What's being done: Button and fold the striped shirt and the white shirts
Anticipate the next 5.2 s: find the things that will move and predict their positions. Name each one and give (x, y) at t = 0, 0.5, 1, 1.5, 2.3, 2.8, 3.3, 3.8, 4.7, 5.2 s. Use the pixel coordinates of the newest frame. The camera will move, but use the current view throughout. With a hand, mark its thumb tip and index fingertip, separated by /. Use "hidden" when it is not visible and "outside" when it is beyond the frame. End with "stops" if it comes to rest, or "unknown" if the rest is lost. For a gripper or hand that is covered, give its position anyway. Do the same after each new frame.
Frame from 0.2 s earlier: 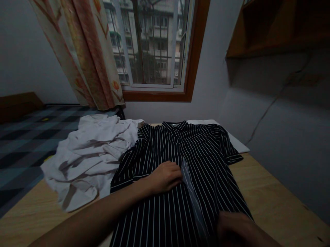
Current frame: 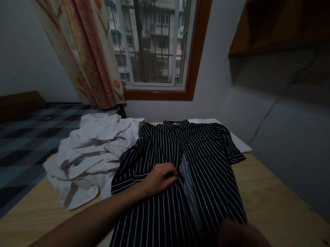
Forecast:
black shirt with white stripes: (180, 178) (182, 177) (180, 175) (179, 176) (180, 171) stops
left hand: (176, 178)/(175, 179) (183, 169)/(181, 156) unknown

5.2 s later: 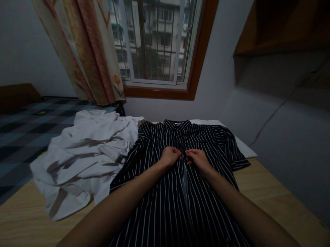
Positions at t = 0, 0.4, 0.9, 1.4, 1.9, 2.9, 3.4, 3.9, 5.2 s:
black shirt with white stripes: (182, 177) (182, 177) (182, 177) (182, 177) (182, 177) (184, 179) (187, 169) (182, 166) (185, 188)
left hand: (179, 154)/(182, 156) (180, 155)/(181, 158) (180, 154)/(182, 157) (182, 153)/(182, 157) (181, 151)/(181, 155) (147, 127)/(138, 124) (147, 132)/(136, 130) (137, 111)/(135, 111) (173, 215)/(170, 222)
right hand: (186, 155)/(184, 153) (183, 157)/(184, 154) (184, 156)/(184, 154) (183, 155)/(184, 155) (181, 155)/(183, 154) (213, 132)/(220, 125) (222, 119)/(223, 118) (217, 130)/(219, 124) outside/(230, 239)

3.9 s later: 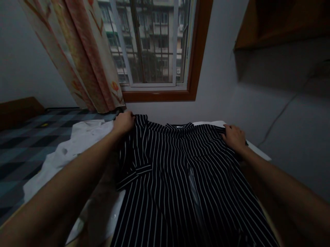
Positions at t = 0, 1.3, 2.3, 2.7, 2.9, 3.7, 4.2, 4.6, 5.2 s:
black shirt with white stripes: (187, 177) (191, 213) (187, 196) (187, 195) (191, 203) (189, 195) stops
left hand: (134, 119)/(132, 118) outside outside unknown
right hand: (222, 133)/(224, 126) outside (193, 157)/(194, 156) (196, 189)/(191, 173) (201, 219)/(195, 199) (190, 182)/(194, 181) (190, 173)/(196, 173) (194, 171)/(196, 172) (201, 180)/(198, 170)

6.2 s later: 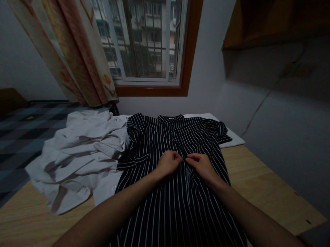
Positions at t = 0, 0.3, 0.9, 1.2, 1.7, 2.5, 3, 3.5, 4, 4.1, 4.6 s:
black shirt with white stripes: (177, 169) (178, 169) (178, 169) (177, 169) (177, 168) (176, 164) (176, 153) (175, 155) (174, 160) stops
left hand: (181, 159)/(181, 162) (180, 158)/(181, 161) (179, 158)/(181, 162) (181, 155)/(181, 163) (180, 157)/(181, 160) (138, 132)/(131, 129) (113, 107)/(115, 105) (158, 189)/(161, 169) (126, 207)/(137, 202) (122, 209)/(133, 205) outside/(170, 227)
right hand: (186, 159)/(185, 156) (186, 159)/(184, 157) (184, 158)/(182, 158) (183, 159)/(184, 160) (184, 158)/(184, 159) (207, 129)/(210, 123) (216, 113)/(217, 109) (196, 160)/(190, 147) (230, 205)/(218, 197) (236, 203)/(227, 195) (229, 193)/(234, 212)

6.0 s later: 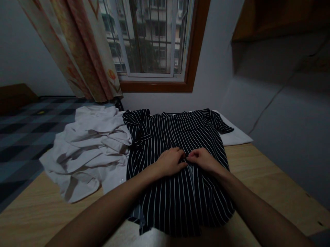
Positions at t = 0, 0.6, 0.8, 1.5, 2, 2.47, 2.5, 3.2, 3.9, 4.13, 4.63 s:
left hand: (184, 163)/(182, 159) (181, 163)/(177, 162) (182, 162)/(177, 162) (182, 157)/(180, 159) (182, 157)/(180, 160) (182, 156)/(181, 161) (182, 157)/(182, 161) (181, 155)/(181, 158) (180, 152)/(180, 154) (179, 173)/(176, 165) (143, 202)/(155, 197)
right hand: (187, 160)/(188, 161) (189, 159)/(189, 157) (188, 157)/(189, 157) (187, 155)/(186, 154) (186, 156)/(185, 155) (186, 155)/(184, 157) (185, 155)/(184, 157) (185, 156)/(184, 158) (190, 151)/(189, 152) (200, 165)/(197, 156) (240, 199)/(226, 191)

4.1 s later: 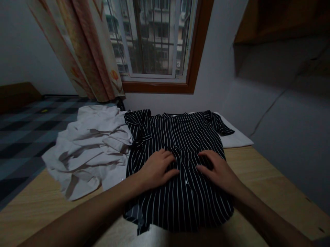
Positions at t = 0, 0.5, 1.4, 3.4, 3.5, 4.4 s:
black shirt with white stripes: (179, 159) (180, 158) (179, 157) (184, 169) (184, 169) (181, 173)
left hand: (179, 173)/(176, 165) (142, 201)/(154, 197) (137, 170)/(142, 174) (158, 237)/(156, 230) (156, 197)/(155, 183) unknown
right hand: (199, 167)/(197, 157) (239, 201)/(225, 193) (251, 176)/(246, 178) (251, 188)/(256, 203) unknown

